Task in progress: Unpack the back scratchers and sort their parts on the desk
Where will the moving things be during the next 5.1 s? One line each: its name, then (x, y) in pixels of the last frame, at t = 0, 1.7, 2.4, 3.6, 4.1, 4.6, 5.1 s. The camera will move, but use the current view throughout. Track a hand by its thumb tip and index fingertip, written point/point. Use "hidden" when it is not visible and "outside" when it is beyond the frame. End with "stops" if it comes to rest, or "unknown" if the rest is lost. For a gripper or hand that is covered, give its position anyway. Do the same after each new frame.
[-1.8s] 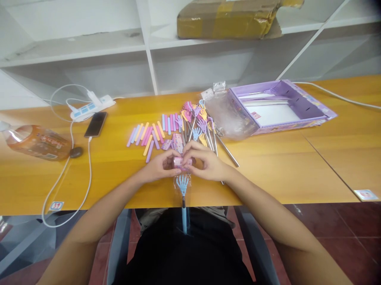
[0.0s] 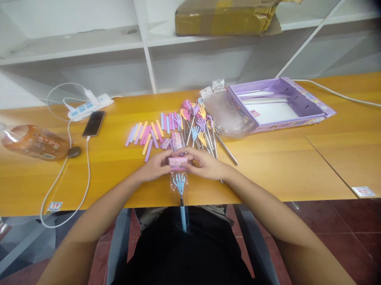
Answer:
blue back scratcher in clear packet: (181, 192) (252, 98) (258, 92) stops
light purple handle grip: (130, 136) (130, 136) (130, 136) (130, 136) (128, 134) (141, 139) (158, 145)
left hand: (178, 169)/(180, 161) (158, 144)/(159, 143) (162, 149)/(165, 149) (124, 134)/(129, 130) (127, 137)/(129, 132) unknown
right hand: (182, 166)/(173, 156) (250, 104)/(250, 103) (243, 103)/(239, 102) (213, 126)/(215, 131) (210, 131)/(213, 133) (210, 130)/(213, 134) (210, 128)/(213, 133)

